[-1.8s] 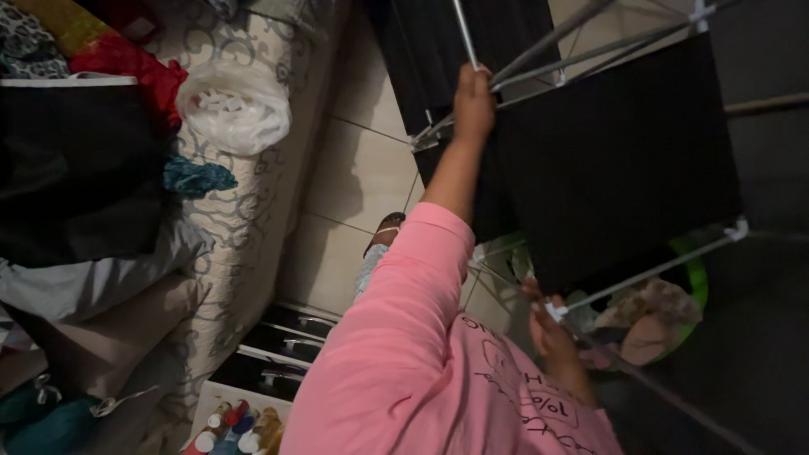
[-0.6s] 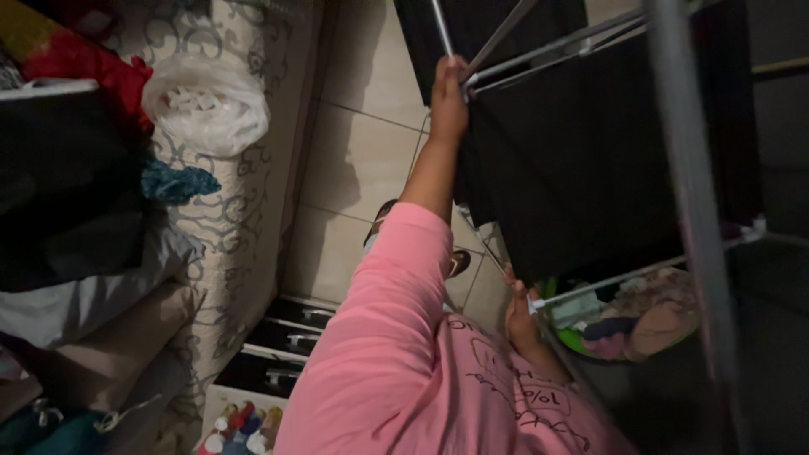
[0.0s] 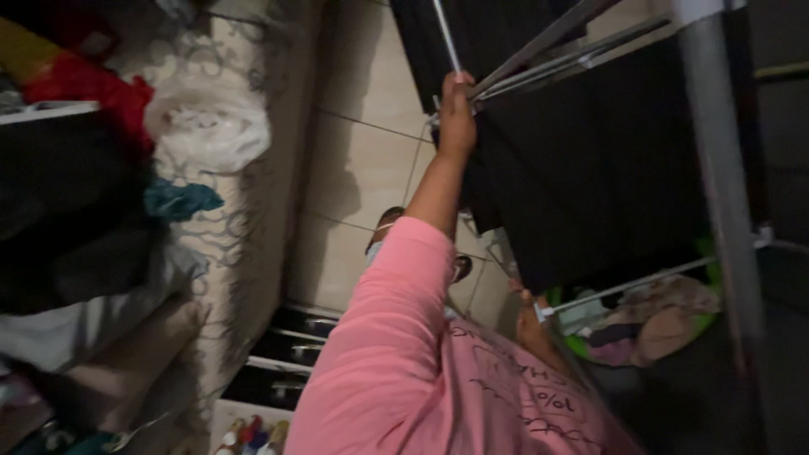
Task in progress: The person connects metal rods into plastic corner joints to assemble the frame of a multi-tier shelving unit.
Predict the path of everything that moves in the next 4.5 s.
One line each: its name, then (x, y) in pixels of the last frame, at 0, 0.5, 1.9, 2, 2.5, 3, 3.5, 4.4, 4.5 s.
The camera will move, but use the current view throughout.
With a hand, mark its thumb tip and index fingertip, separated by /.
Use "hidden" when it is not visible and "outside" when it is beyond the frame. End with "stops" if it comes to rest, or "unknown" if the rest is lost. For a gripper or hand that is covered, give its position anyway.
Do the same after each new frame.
metal rod shelving frame with black fabric shelves: (604, 171) (592, 166) (588, 164) (590, 163) (584, 158) (584, 155) (581, 156) (574, 156) (561, 161)
left hand: (458, 80)/(470, 82) (460, 85)/(450, 61) (472, 106)/(468, 76) (471, 106)/(466, 77) (474, 95)/(473, 69) (491, 104)/(482, 66) (492, 108)/(477, 64) (460, 115)/(435, 67) (427, 123)/(406, 92)
right hand: (527, 290)/(513, 283) (525, 288)/(513, 285) (520, 274)/(510, 267) (519, 272)/(510, 266) (517, 265)/(511, 263) (521, 257)/(510, 256) (520, 262)/(515, 263) (511, 262)/(505, 262) (493, 273)/(498, 264)

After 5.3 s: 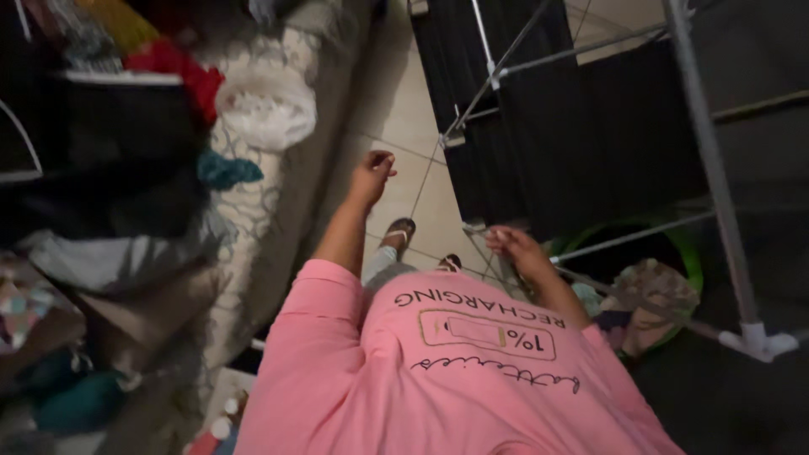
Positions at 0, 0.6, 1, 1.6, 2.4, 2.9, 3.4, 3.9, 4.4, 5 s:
metal rod shelving frame with black fabric shelves: (600, 139) (600, 139) (600, 139) (554, 152) (574, 128) (585, 124) stops
white plastic corner joint: hidden hidden (654, 5) (644, 52) (554, 32) (552, 25) stops
left hand: (391, 158)/(390, 156) (374, 174)/(375, 171) (326, 128)/(330, 125) (307, 73)/(312, 70) (503, 4)/outside outside outside outside outside outside
right hand: (501, 233)/(492, 229) (503, 221)/(494, 219) (483, 151)/(480, 146) (574, 38)/(578, 17) (525, 23)/(533, 5) (530, 3)/(535, 2) (531, 1)/outside (528, 1)/(537, 1) outside/(515, 30) outside/(516, 28)

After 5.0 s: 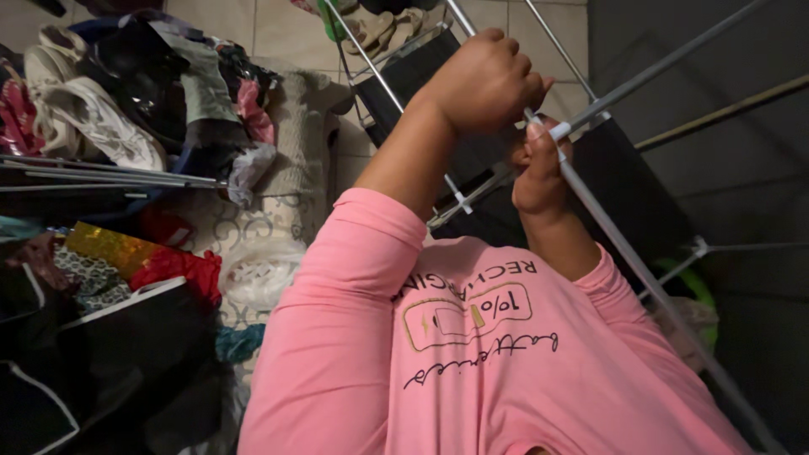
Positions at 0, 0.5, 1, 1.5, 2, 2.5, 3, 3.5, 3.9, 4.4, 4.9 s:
metal rod shelving frame with black fabric shelves: (582, 187) (578, 180) (590, 164) (591, 170) (585, 161) (590, 163) (573, 169) (596, 161) (580, 176) (560, 158) (555, 145)
white plastic corner joint: (550, 131) (548, 125) (546, 105) (538, 89) (530, 79) (536, 85) (519, 126) (542, 108) (528, 127) (551, 121) (552, 116)
left hand: (545, 89)/(515, 92) (534, 86)/(524, 79) outside/(506, 14) outside/(481, 2) outside/(483, 6) outside/(492, 11) outside/(472, 13) outside/(501, 13) (565, 108)/(554, 136) (564, 106)/(574, 124) (569, 98)/(570, 127)
right hand: (539, 124)/(536, 144) (539, 119)/(538, 142) (537, 104)/(516, 94) (521, 77)/(498, 90) (522, 76)/(510, 88) (527, 77)/(503, 80) (517, 94)/(511, 98) (505, 148)/(516, 101) (655, 64)/(625, 56) (675, 18)/(643, 37) (668, 8)/(639, 29)

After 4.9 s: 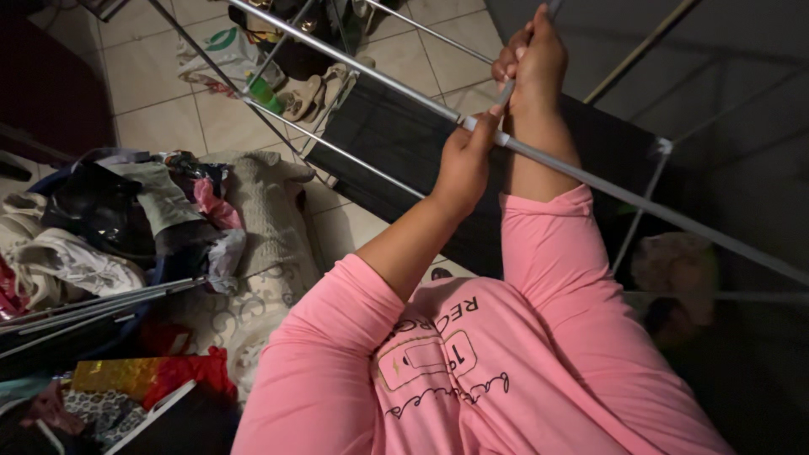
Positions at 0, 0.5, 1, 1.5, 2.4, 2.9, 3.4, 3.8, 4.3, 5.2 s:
metal rod shelving frame with black fabric shelves: (499, 152) (490, 152) (476, 145) (465, 154) (460, 150) (463, 158) (468, 160) (487, 160) (501, 147) (489, 78)
white plastic corner joint: (485, 129) (487, 135) (487, 134) (483, 139) (488, 136) (488, 168) (473, 155) (472, 152) (482, 181) hidden
left hand: (492, 111)/(505, 134) (487, 121)/(503, 133) (494, 118)/(496, 144) (488, 124)/(489, 153) (495, 131)/(515, 136) (495, 163)/(514, 173) (488, 153)/(489, 165) (483, 158)/(484, 138) (458, 194)/(459, 148) (484, 168)/(502, 138)
right hand: (548, 3)/(530, 28) (551, 9)/(530, 29) (497, 186)/(503, 178) (518, 68)/(532, 70) (546, 28)/(535, 58) (541, 26)/(533, 67) (489, 144)/(506, 150) (494, 180)/(509, 169) (513, 208)/(519, 203) (511, 185)/(526, 184)

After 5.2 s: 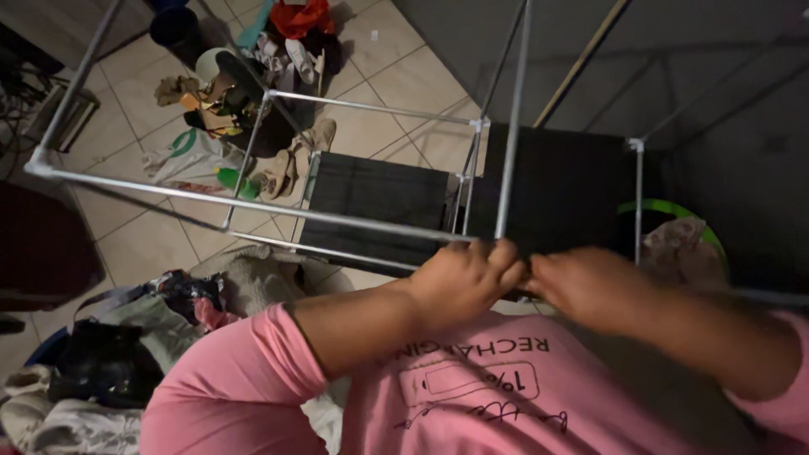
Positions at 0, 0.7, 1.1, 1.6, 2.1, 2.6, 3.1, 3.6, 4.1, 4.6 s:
white plastic corner joint: hidden hidden hidden hidden hidden hidden (503, 271) (488, 254) (501, 268) (511, 279)
left hand: (499, 294)/(508, 262) (502, 297)/(499, 282) (506, 304)/(497, 285) (500, 300)/(507, 281) (494, 304)/(507, 282) (497, 290)/(504, 275) (483, 293)/(494, 265) (496, 278)/(498, 263) (508, 291)/(511, 287) (517, 304)/(519, 300)
right hand: (529, 293)/(543, 284) (531, 305)/(543, 293) (530, 318)/(539, 310) (539, 320)/(540, 299) (542, 326)/(540, 308) (549, 295)/(558, 273) (549, 355)/(545, 325) (484, 305)/(500, 265) (503, 299)/(484, 283) (519, 313)/(495, 294)

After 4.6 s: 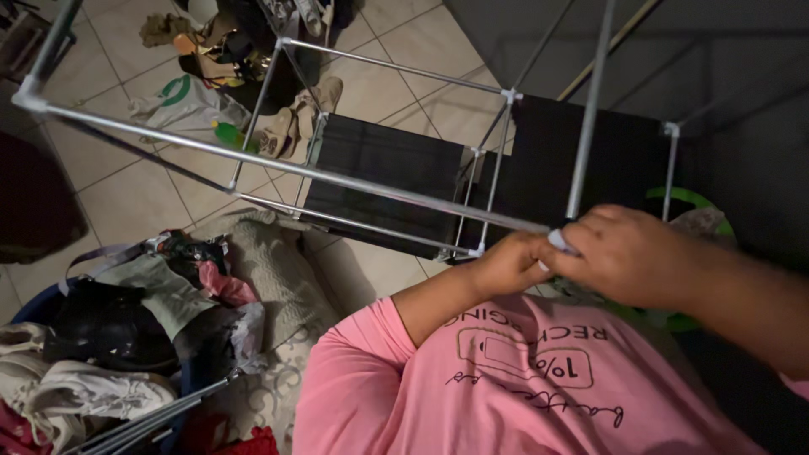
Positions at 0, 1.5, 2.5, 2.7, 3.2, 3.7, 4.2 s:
metal rod shelving frame with black fabric shelves: (496, 177) (494, 150) stops
white plastic corner joint: (559, 243) (413, 260) (366, 383) (355, 401) (327, 414) (326, 417) (322, 423)
left hand: (557, 270)/(558, 266) (407, 273)/(400, 247) (369, 375)/(354, 381) (359, 399)/(348, 398) (332, 402)/(318, 407) (335, 400)/(324, 406) (327, 416)/(315, 425)
right hand: (574, 274)/(548, 255) (415, 274)/(397, 248) (431, 323)/(424, 313) (433, 326)/(426, 317) (436, 316)/(431, 304) stops

